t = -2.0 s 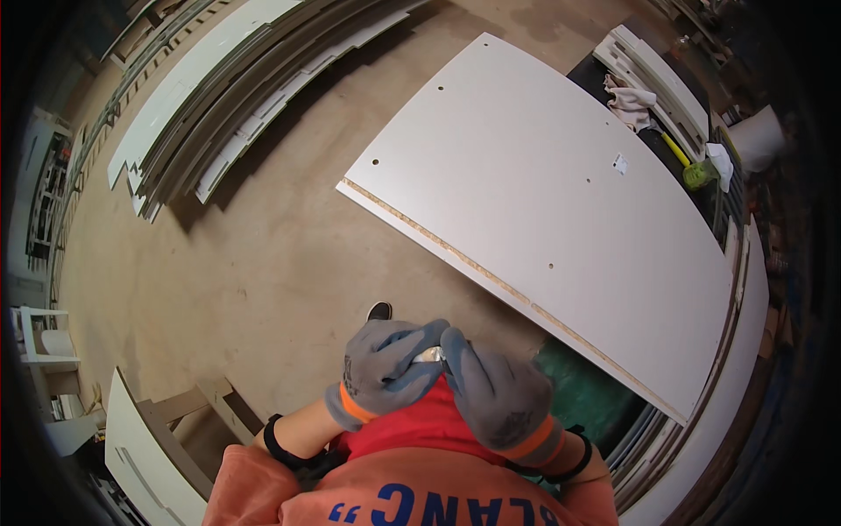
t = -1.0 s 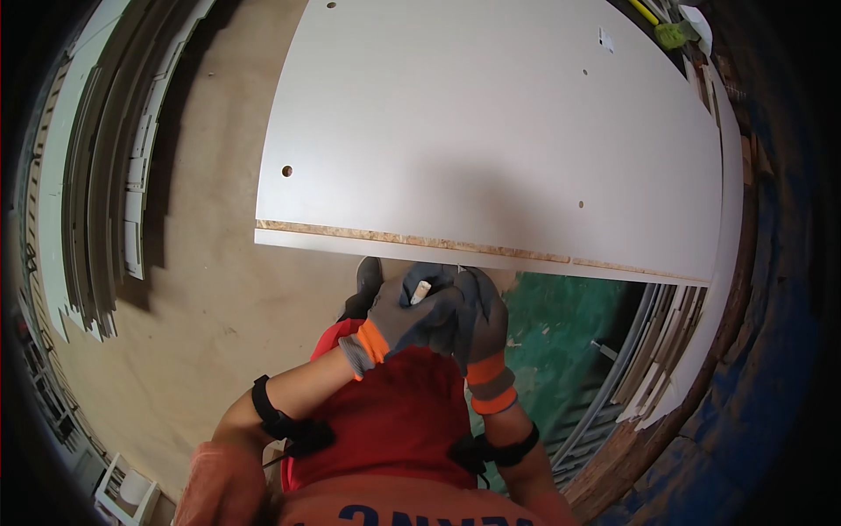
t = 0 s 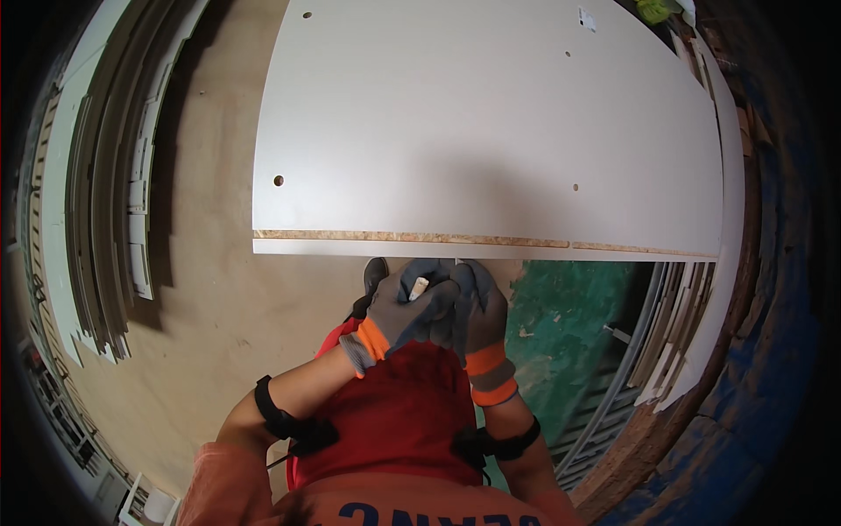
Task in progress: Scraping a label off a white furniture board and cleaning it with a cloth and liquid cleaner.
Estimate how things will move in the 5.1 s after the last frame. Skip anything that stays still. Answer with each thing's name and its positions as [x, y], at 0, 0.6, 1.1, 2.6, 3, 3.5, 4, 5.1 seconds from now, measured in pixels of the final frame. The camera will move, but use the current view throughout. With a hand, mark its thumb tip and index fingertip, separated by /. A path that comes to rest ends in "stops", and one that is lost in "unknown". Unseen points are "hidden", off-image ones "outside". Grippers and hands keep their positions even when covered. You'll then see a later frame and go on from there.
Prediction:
small white marker cap: [418, 288] [418, 287] [418, 283] [410, 285] [411, 286] [406, 285] [407, 286] [383, 293]
left hand: [437, 287]/[441, 271] [438, 289]/[443, 275] [437, 283]/[444, 273] [432, 284]/[439, 270] [431, 284]/[441, 268] [429, 283]/[436, 268] [430, 282]/[436, 269] [404, 289]/[412, 269]
right hand: [463, 276]/[457, 263] [444, 288]/[453, 265] [438, 292]/[450, 262] [452, 273]/[456, 258] [456, 278]/[458, 259] [450, 283]/[458, 256] [449, 280]/[458, 258] [432, 281]/[442, 259]

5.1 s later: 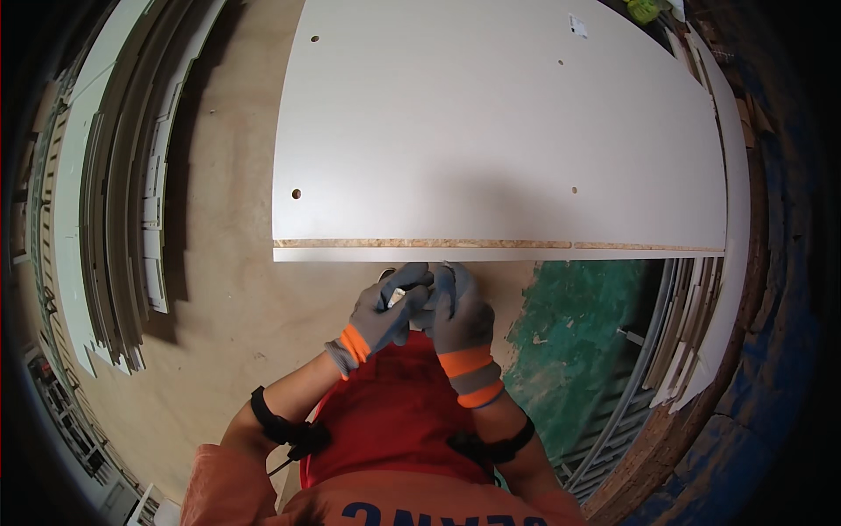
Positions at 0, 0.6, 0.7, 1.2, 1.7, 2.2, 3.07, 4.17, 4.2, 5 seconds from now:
large white furniture board: [493, 113] [493, 113] [493, 113] [493, 113] [493, 113] [516, 148] [555, 95] [577, 10] [578, 11] [501, 83]
white marker pen: hidden hidden [565, 288] [665, 256] [685, 90] outside outside stops
left hand: [418, 293]/[424, 275] [379, 306]/[394, 303] [394, 300]/[411, 300] [650, 237]/[647, 219] [356, 113]/[320, 102] [238, 79]/[234, 98] [208, 116]/[212, 133] [121, 12]/outside [125, 9]/outside [184, 58]/[203, 33]
right hand: [443, 285]/[452, 264] [560, 293]/[549, 287] [557, 290]/[544, 279] [637, 266]/[639, 229] [675, 104]/[669, 90] [594, 5]/outside [713, 160]/[707, 176] [776, 184]/[772, 170] [775, 186]/[772, 172] [770, 158]/[763, 148]

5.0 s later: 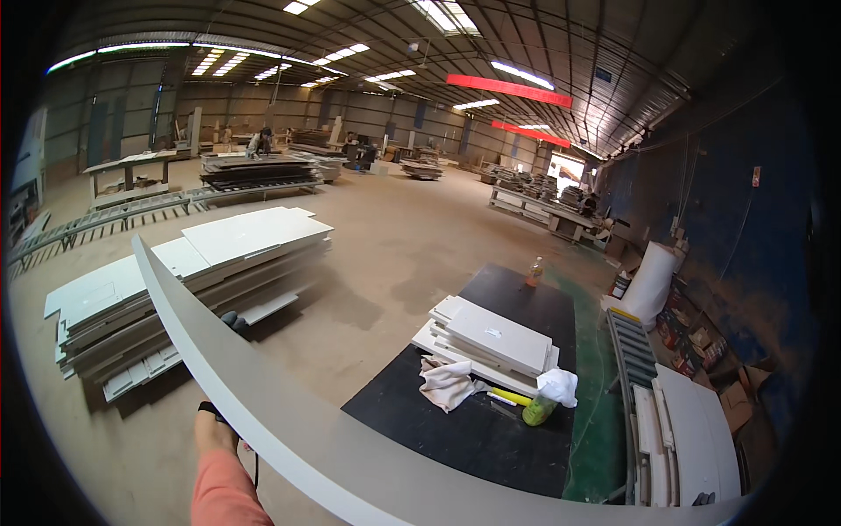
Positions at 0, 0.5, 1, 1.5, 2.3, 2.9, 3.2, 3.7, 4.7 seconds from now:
large white furniture board: [361, 473] [403, 508] [374, 522] outside [418, 514] stops
beige cloth: [449, 385] [449, 385] [449, 385] [449, 385] [449, 385] [444, 382] [462, 409] outside outside
left hand: [208, 351]/[223, 346] [140, 369]/[169, 354] [158, 474]/[158, 469] [184, 498]/[199, 490] [158, 455]/[156, 445] [441, 403]/[429, 396] [439, 444]/[434, 437] [353, 434]/[355, 421] unknown
right hand: [688, 470]/[684, 464] [599, 493]/[593, 482] outside outside unknown

